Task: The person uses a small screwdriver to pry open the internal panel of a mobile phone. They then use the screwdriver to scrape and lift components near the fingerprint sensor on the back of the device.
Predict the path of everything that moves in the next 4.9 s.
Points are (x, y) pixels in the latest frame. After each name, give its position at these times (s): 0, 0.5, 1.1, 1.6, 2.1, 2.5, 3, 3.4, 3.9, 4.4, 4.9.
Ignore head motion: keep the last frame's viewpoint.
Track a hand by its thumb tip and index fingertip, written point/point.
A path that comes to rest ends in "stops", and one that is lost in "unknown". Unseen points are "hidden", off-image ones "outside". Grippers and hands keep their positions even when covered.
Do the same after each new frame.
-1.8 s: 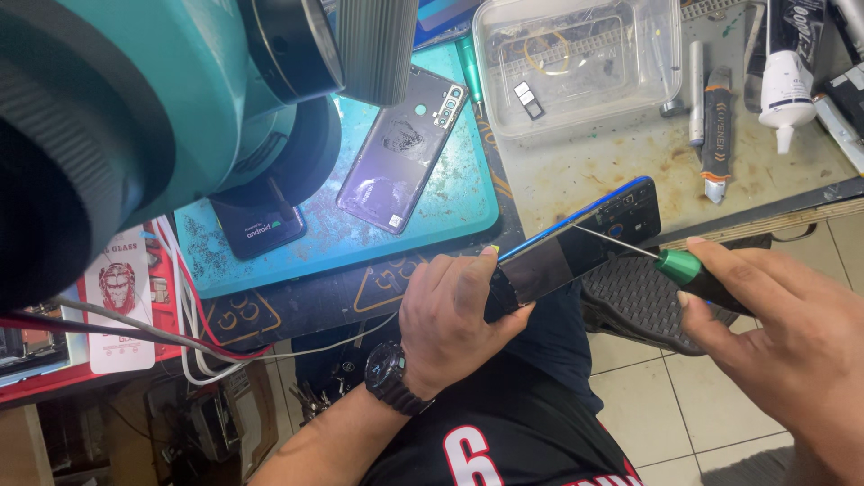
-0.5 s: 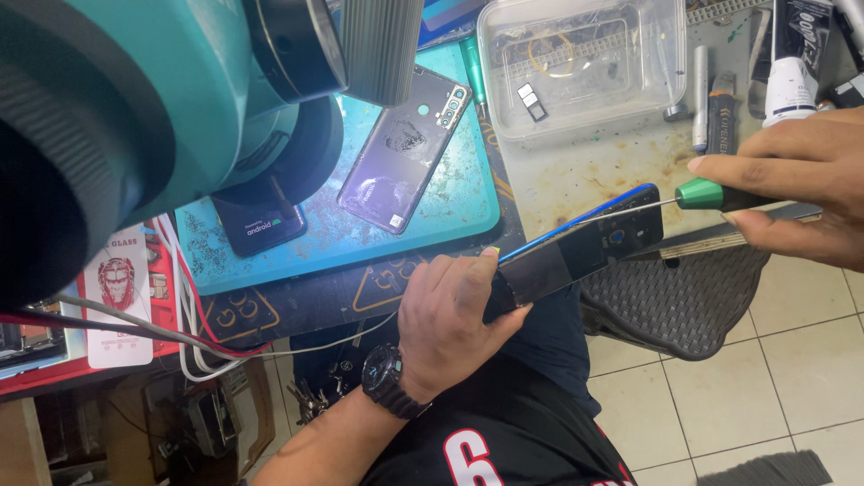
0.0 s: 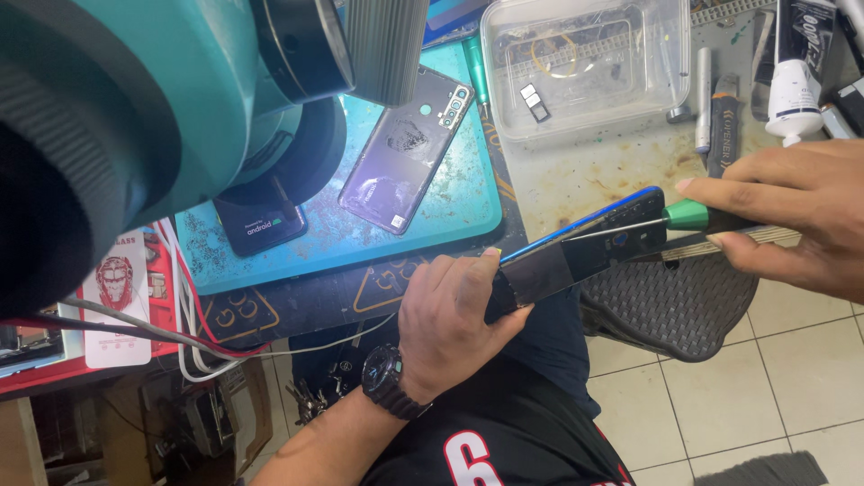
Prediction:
green and black screwdriver: (686, 216) (686, 239) (666, 262) (672, 259) (679, 259) (675, 258) (662, 271) (676, 258) (664, 266) (666, 265) (660, 271)
right hand: (727, 239)/(684, 186) (712, 274)/(699, 209) (677, 291)/(684, 241) (683, 287)/(690, 241) (686, 284)/(699, 237) (683, 287)/(698, 239) (672, 300)/(680, 250) (681, 285)/(694, 241) (673, 293)/(686, 245) (676, 295)/(688, 247) (673, 299)/(680, 251)

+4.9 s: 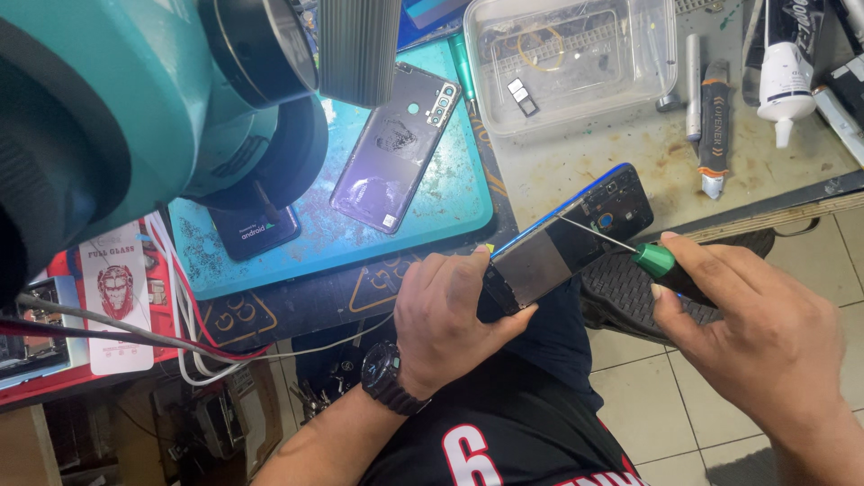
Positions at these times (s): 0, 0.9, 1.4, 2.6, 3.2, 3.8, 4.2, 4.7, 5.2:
green and black screwdriver: (653, 259) (656, 255) (657, 255) (660, 249) (663, 250) (608, 338) (613, 358) (667, 288) (607, 262)
left hand: (528, 309)/(487, 251) (529, 309)/(487, 249) (532, 309)/(488, 250) (530, 310)/(486, 249) (553, 312)/(489, 234) (513, 339)/(511, 333) (511, 345)/(506, 342) (537, 348)/(493, 312) (540, 307)/(486, 240)
right hand: (667, 287)/(672, 239) (666, 284)/(675, 234) (671, 283)/(679, 236) (670, 277)/(681, 231) (671, 283)/(686, 232) (638, 374)/(611, 308) (644, 392)/(613, 336) (682, 323)/(687, 262) (627, 297)/(628, 243)

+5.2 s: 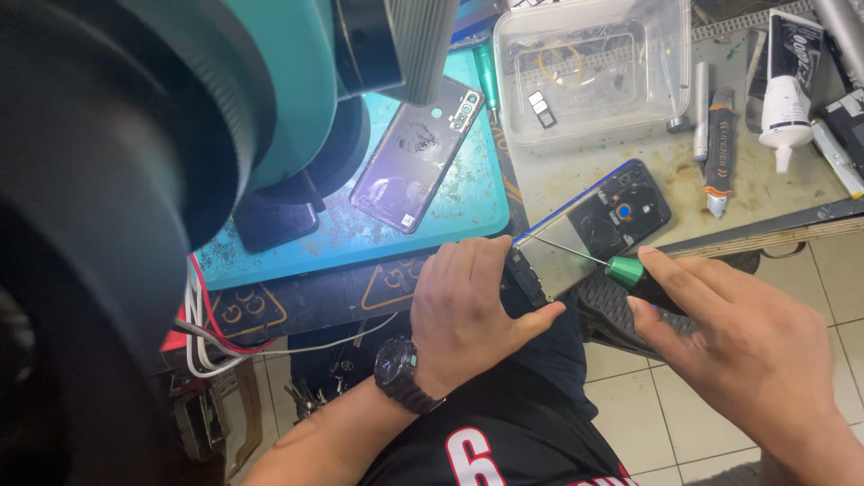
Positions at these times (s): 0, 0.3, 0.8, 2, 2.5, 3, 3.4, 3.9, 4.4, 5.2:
green and black screwdriver: (622, 270) (618, 275) (633, 276) (662, 265) (663, 262) (664, 260) (667, 258) (679, 250) (664, 254) (656, 258)
right hand: (640, 305)/(644, 253) (634, 310)/(638, 254) (645, 308)/(654, 256) (670, 292)/(683, 247) (673, 291)/(688, 246) (675, 288)/(691, 244) (672, 288)/(687, 247) (681, 282)/(698, 247) (668, 283)/(682, 246) (664, 286)/(678, 248)

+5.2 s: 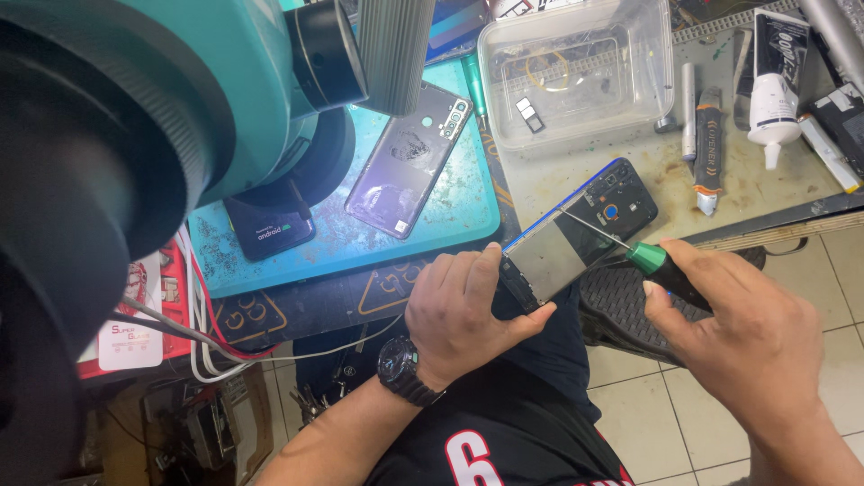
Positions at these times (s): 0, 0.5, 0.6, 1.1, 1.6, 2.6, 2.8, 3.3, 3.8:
green and black screwdriver: (645, 257) (661, 249) (652, 251) (689, 267) (689, 265) (680, 269) (665, 279) (588, 342) (573, 352)
left hand: (549, 306)/(496, 246) (553, 308)/(497, 243) (557, 314)/(502, 241) (597, 289)/(563, 193) (570, 263)/(541, 213) (533, 360)/(553, 334) (532, 336)/(536, 283) (506, 338)/(506, 331) (475, 347)/(473, 344)
right hand: (655, 283)/(667, 246) (669, 276)/(683, 239) (661, 279)/(676, 241) (692, 293)/(712, 252) (692, 291)/(707, 255) (684, 297)/(697, 256) (674, 312)/(682, 263) (609, 373)/(596, 318) (595, 386)/(575, 327)

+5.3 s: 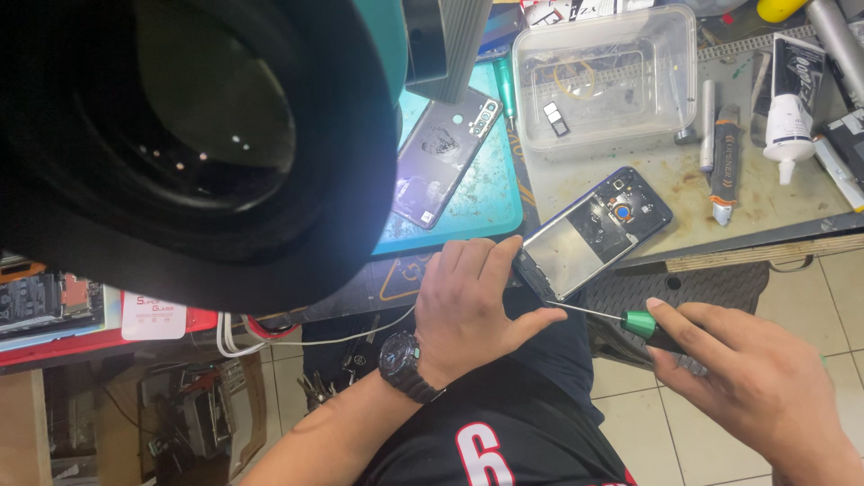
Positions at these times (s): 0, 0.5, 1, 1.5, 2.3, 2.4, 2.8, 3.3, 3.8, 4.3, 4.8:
green and black screwdriver: (639, 323) (647, 325) (634, 319) (631, 310) (619, 300) (618, 298) (611, 295) (598, 289) (610, 289) (601, 283) (601, 279)
right hand: (660, 355)/(656, 304) (668, 353)/(664, 306) (657, 350)/(652, 298) (649, 340)/(646, 289) (636, 331)/(635, 279) (635, 329)/(634, 278) (620, 324)/(625, 277) (614, 319)/(613, 271) (623, 317)/(624, 270) (616, 312)/(616, 266) (615, 308)/(618, 262)

